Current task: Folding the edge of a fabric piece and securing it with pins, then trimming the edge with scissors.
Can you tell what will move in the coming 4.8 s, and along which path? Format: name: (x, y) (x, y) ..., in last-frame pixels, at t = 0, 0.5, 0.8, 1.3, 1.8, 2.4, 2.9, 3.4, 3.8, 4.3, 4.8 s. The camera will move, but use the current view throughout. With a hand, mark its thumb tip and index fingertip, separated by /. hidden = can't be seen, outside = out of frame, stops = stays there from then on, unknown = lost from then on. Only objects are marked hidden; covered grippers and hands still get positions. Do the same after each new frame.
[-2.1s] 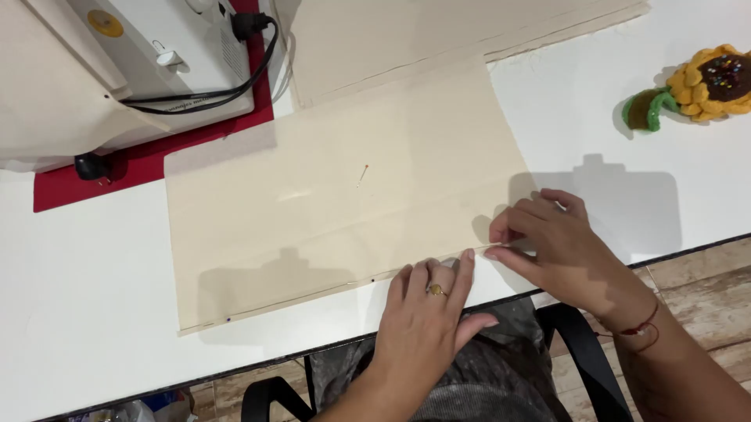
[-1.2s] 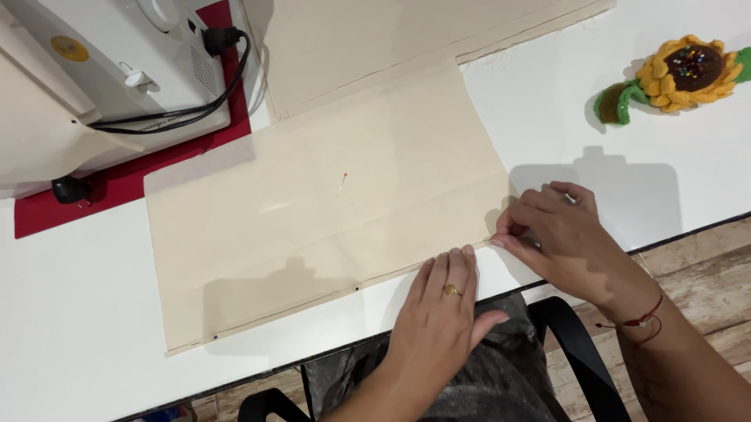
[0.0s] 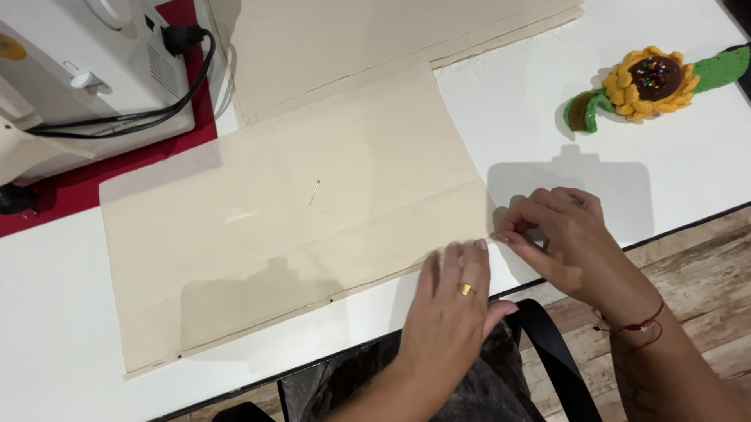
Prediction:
cream fabric piece with pinned hem: (300, 213) (300, 214) (298, 216) (289, 216) (288, 212) (287, 220) stops
red-headed sewing pin: (315, 192) (315, 192) (315, 192) (311, 195) (409, 156) (497, 237) (492, 237) (489, 240) (487, 240) (480, 241) (474, 245)
left hand: (519, 307)/(479, 241) (524, 309)/(488, 239) (479, 295)/(492, 244) (473, 294)/(484, 247) (478, 288)/(493, 243) (478, 282)/(486, 235) (472, 294)/(484, 253) (473, 298)/(484, 252) (474, 298)/(483, 252) (466, 302)/(481, 256) (478, 305)/(475, 260)
right hand: (506, 240)/(506, 235) (502, 241)/(520, 229) (486, 211)/(485, 204) (316, 192)/(318, 193) (420, 161)/(408, 147) (518, 242)/(506, 234) (511, 245)/(498, 235) (510, 244)/(490, 234) (507, 248)/(488, 237) (510, 235)/(483, 235) (499, 234)/(479, 241)

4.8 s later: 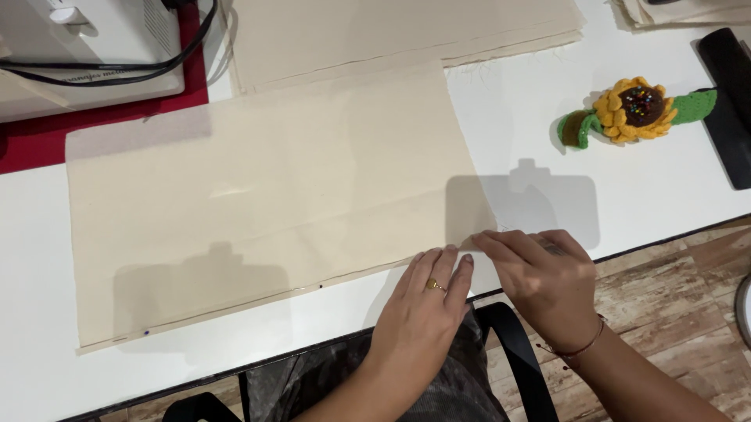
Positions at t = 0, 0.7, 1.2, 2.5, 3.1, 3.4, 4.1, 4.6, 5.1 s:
cream fabric piece with pinned hem: (279, 202) (282, 204) (280, 204) (321, 207) (322, 139) (2, 19) outside outside outside
left hand: (464, 301)/(467, 257) (470, 317)/(467, 270) (464, 306)/(461, 272) (274, 134)/(253, 100) (66, 212)/(56, 100) outside unknown
right hand: (494, 233)/(475, 238) (480, 242)/(467, 252) (496, 253)/(488, 239) (479, 226)/(504, 205) (557, 57)/(571, 54) outside unknown

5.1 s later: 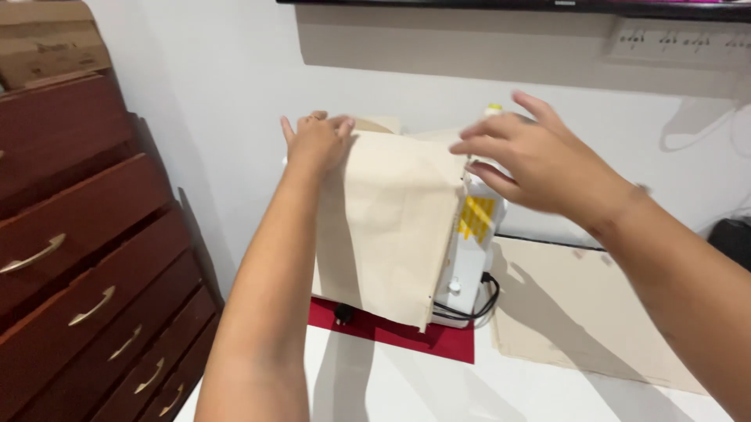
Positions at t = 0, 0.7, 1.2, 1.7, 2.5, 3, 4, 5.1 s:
cream fabric piece with pinned hem: (387, 188) (405, 334) stops
plain cream fabric piece: (593, 307) (593, 307) (605, 301) (603, 295) outside outside outside outside
left hand: (346, 124)/(345, 127) (389, 123)/(396, 120) (559, 350)/(567, 337) (554, 316)/(562, 316) outside outside outside outside
right hand: (474, 169)/(459, 152) (694, 388)/(674, 368) (630, 361)/(615, 350) (728, 345)/(718, 340) outside outside outside outside

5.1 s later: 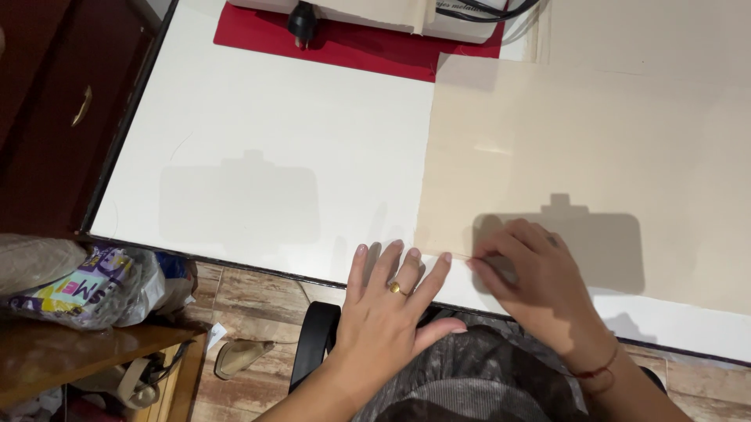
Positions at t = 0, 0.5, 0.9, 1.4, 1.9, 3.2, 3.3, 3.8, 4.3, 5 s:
plain cream fabric piece: (604, 178) (602, 180) (608, 179) (611, 179) (616, 180) (650, 182) (649, 184) (649, 184) (641, 182) (639, 177)
left hand: (468, 327)/(444, 257) (476, 325)/(457, 258) (486, 325)/(463, 259) (495, 327)/(480, 260) (514, 328)/(507, 263) (573, 339)/(558, 269) (570, 337)/(567, 270) (594, 349)/(586, 272) (593, 348)/(580, 273) (640, 374)/(618, 276)
right hand: (475, 264)/(483, 260) (482, 264)/(493, 261) (507, 270)/(510, 267) (520, 270)/(526, 269) (536, 273)/(543, 269) (586, 274)/(595, 273) (585, 275)/(599, 275) (606, 279)/(620, 279) (617, 285)/(624, 281) (636, 283)/(647, 283)

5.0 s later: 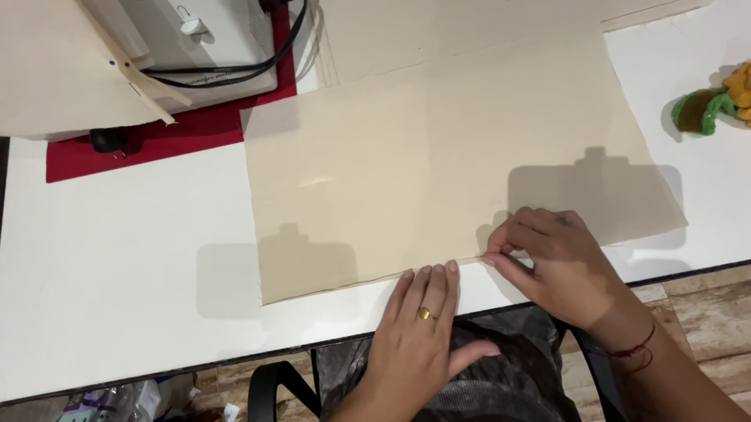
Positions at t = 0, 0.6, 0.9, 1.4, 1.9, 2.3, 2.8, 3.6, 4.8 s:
left hand: (504, 350)/(453, 266) (520, 333)/(481, 262) (526, 324)/(495, 259) (540, 320)/(519, 254) (561, 318)/(538, 249) (574, 317)/(555, 247) (595, 315)/(572, 243) (617, 309)/(602, 237) (662, 314)/(636, 228)
right hand: (488, 258)/(497, 255) (512, 255)/(520, 252) (522, 257)/(531, 254) (540, 251)/(550, 248) (560, 247)/(574, 245) (570, 243)/(589, 242) (586, 240)/(607, 239) (625, 242)/(633, 240) (651, 233)/(672, 228)

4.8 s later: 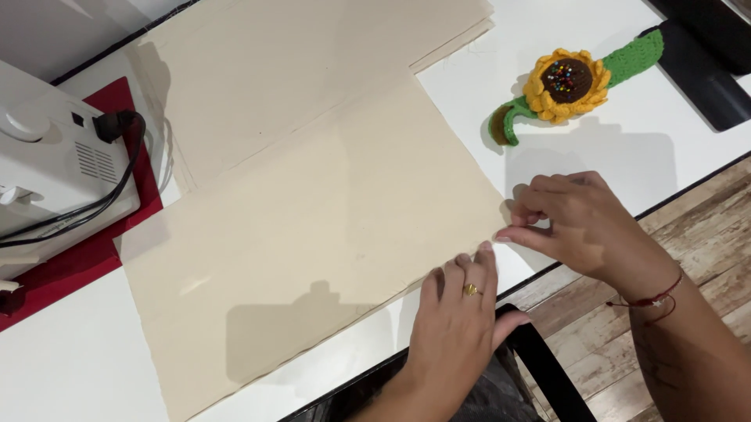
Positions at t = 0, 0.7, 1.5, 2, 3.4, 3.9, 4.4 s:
left hand: (531, 315)/(481, 244) (540, 307)/(491, 237) (540, 295)/(500, 229) (540, 295)/(502, 229) (492, 249)/(504, 227) unknown
right hand: (503, 241)/(521, 229) (516, 225)/(526, 223) (520, 217)/(525, 215) (531, 231)/(518, 221) (609, 81)/(582, 63) (561, 65)/(558, 64) (578, 85)/(576, 77)

